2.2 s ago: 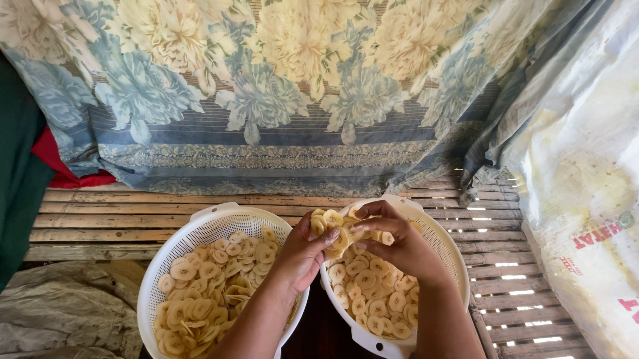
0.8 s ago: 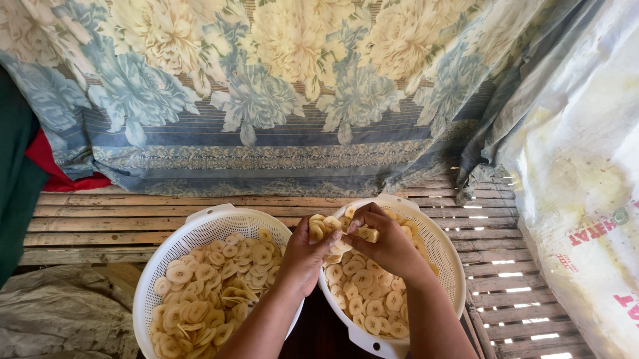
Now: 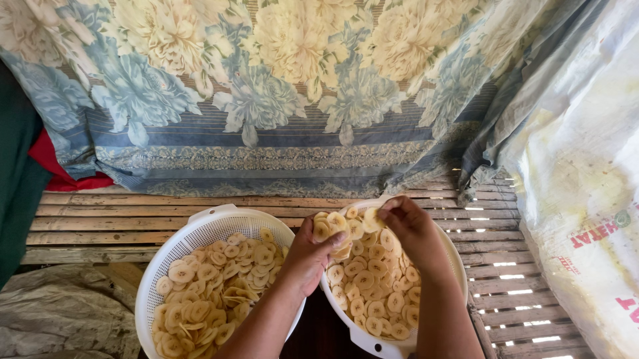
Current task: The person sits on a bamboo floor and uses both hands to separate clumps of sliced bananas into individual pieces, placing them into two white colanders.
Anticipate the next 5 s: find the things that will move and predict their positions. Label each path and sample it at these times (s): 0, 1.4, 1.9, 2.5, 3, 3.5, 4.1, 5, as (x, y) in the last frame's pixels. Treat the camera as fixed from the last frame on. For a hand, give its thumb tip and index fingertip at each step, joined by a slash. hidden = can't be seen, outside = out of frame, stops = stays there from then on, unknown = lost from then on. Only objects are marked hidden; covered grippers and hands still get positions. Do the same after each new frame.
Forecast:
left hand: (343, 236)/(333, 220) (347, 240)/(339, 218) (353, 245)/(344, 225) (347, 240)/(341, 222) (347, 250)/(342, 219) (345, 246)/(345, 219) (346, 246)/(343, 217) (340, 234)/(340, 219)
right hand: (382, 217)/(382, 214) (377, 213)/(375, 211) (351, 235)/(349, 220) (378, 212)/(376, 210) (337, 243)/(339, 225) (354, 231)/(353, 219) (342, 239)/(351, 225) (355, 226)/(353, 220)

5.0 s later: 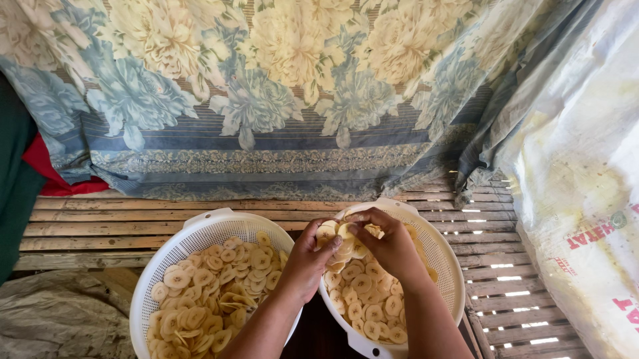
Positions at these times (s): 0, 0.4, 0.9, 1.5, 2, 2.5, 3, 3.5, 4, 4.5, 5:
left hand: (339, 238)/(338, 224) (311, 219)/(337, 221) (310, 221)/(338, 217) (336, 246)/(338, 214) (335, 239)/(339, 216) (337, 236)/(336, 216) (334, 237)/(333, 214) (337, 238)/(331, 215) (349, 253)/(348, 232) (340, 242)/(344, 233) (339, 240)/(349, 236)
right hand: (353, 230)/(351, 224) (341, 247)/(341, 232) (334, 246)/(333, 232) (339, 240)/(342, 221) (372, 213)/(378, 215) (349, 233)/(352, 227) (344, 235)/(346, 222) (362, 222)/(359, 211) (347, 239)/(345, 227) (386, 211)/(395, 203) (356, 229)/(357, 222)

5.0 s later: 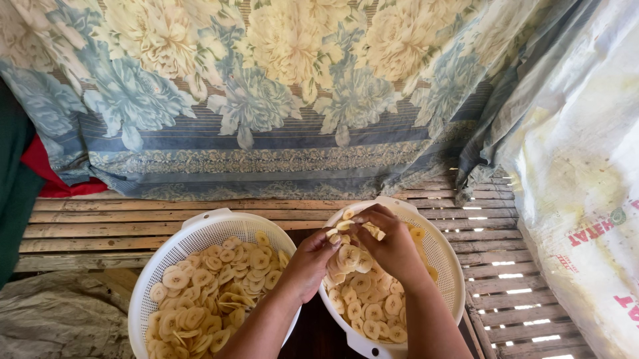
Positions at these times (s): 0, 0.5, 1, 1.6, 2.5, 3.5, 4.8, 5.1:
clump of banana slices: (342, 246) (343, 253) (345, 254) (342, 250) (336, 237) stops
left hand: (337, 239)/(347, 235) (326, 230)/(347, 236) (340, 256)/(344, 227) (344, 255)/(337, 221) (338, 240)/(325, 205) (333, 237)/(313, 207) (325, 250)/(314, 207) (328, 243)/(309, 203)
right hand: (353, 228)/(354, 221) (343, 239)/(343, 219) (377, 220)/(380, 213) (354, 254)/(348, 241) (375, 223)/(369, 216) (346, 240)/(342, 224) (351, 237)/(342, 229) (351, 239)/(345, 229)

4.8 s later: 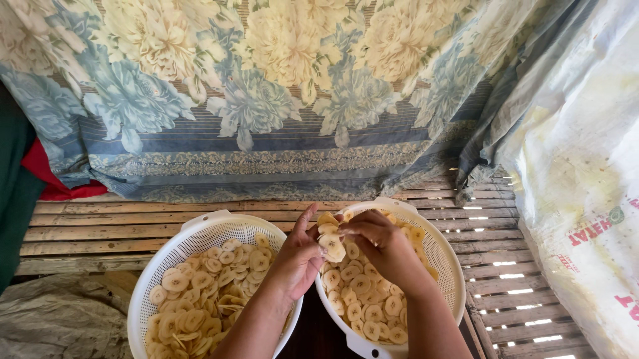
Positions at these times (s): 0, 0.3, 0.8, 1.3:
left hand: (324, 250)/(313, 207) (327, 243)/(308, 204) (327, 239)/(315, 201) (332, 239)/(307, 201)
right hand: (349, 238)/(341, 230) (349, 240)/(343, 230) (353, 232)/(350, 223) (350, 229)/(352, 221)

